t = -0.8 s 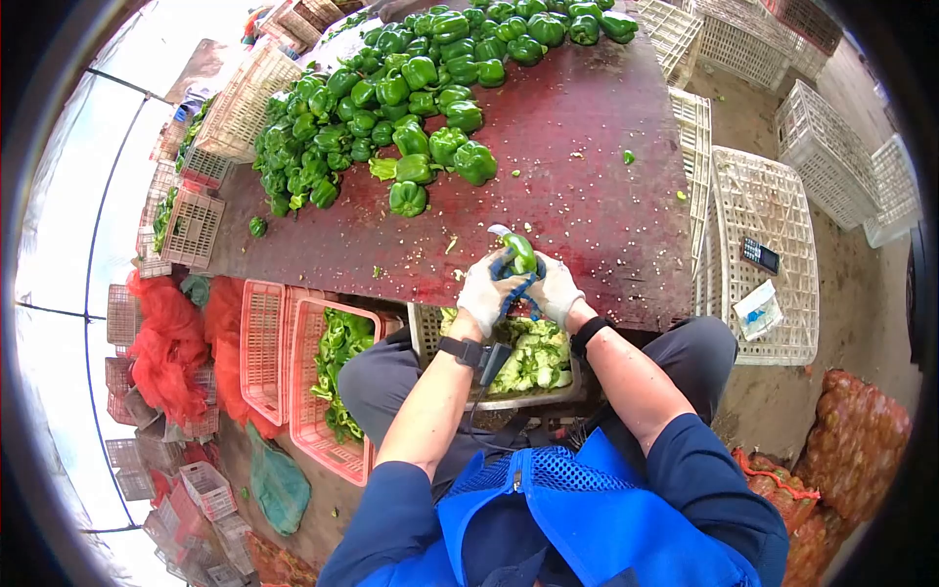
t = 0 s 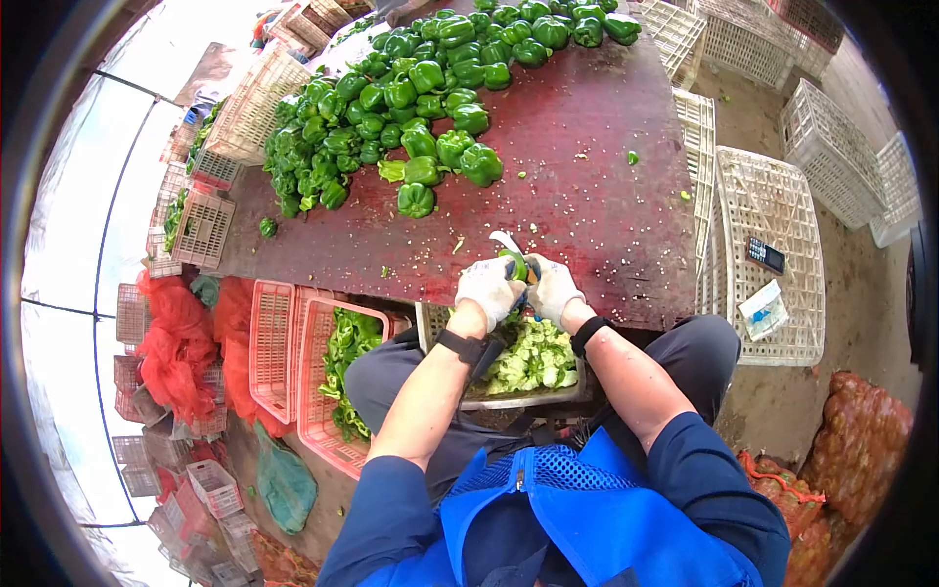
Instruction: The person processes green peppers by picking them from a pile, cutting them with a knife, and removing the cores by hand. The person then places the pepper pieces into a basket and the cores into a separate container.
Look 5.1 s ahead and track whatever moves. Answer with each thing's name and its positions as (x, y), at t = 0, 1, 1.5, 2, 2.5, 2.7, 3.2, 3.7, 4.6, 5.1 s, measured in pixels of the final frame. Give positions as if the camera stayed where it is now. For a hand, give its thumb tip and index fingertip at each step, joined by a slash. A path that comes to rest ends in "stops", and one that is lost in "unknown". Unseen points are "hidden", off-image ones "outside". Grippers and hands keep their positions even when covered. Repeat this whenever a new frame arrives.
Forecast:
curved knife: (511, 245) (502, 258) (543, 237) (550, 231) (542, 241) (531, 247) (517, 252) (517, 288) (531, 240) (541, 239)
cut green pepper pieces: (515, 266) (482, 289) hidden hidden hidden hidden hidden hidden hidden hidden
green bell pepper: (480, 164) (480, 164) (480, 164) (489, 161) (473, 215) (491, 247) (498, 252) (494, 252) (514, 265) (507, 269)
left hand: (517, 286)/(512, 273) (491, 281)/(494, 268) (317, 323)/(308, 315) (489, 169)/(486, 135) (480, 228)/(455, 210) (500, 259)/(472, 247) (507, 263)/(481, 261) (486, 246)/(472, 262) (517, 284)/(499, 248) (488, 268)/(481, 244)
right hand: (520, 288)/(520, 265) (514, 295)/(511, 264) (535, 263)/(539, 241) (545, 249)/(549, 239) (546, 252)/(543, 246) (536, 263)/(534, 253) (523, 272)/(526, 259) (523, 310)/(526, 295) (524, 270)/(540, 257) (534, 269)/(545, 263)

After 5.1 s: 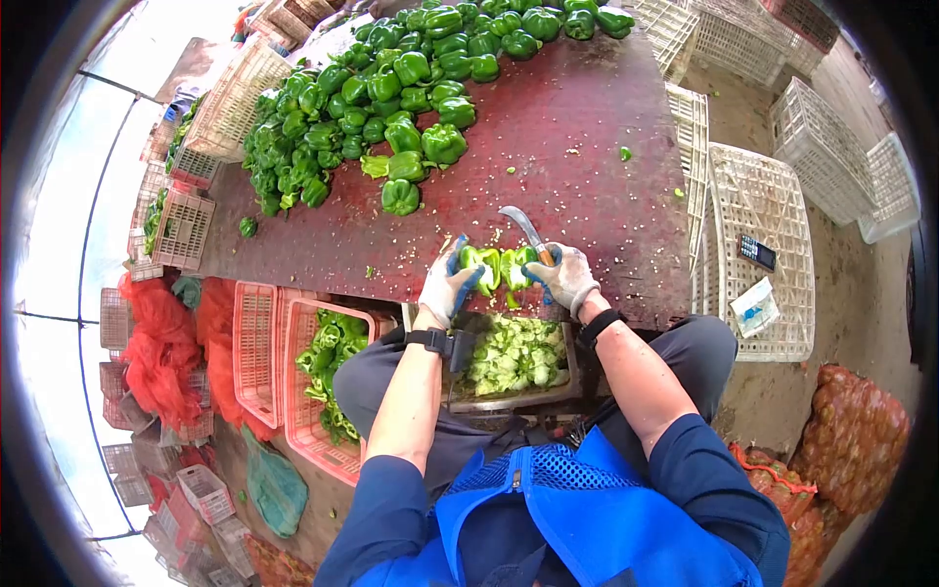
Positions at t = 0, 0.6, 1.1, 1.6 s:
curved knife: (533, 238) (516, 238) (511, 241) (509, 242)
left hand: (478, 268)/(470, 243) (472, 297)/(467, 261) (511, 301)/(508, 256) (502, 301)/(504, 260)
right hand: (526, 268)/(537, 262) (505, 281)/(526, 247) (503, 285)/(516, 258) (505, 291)/(513, 258)

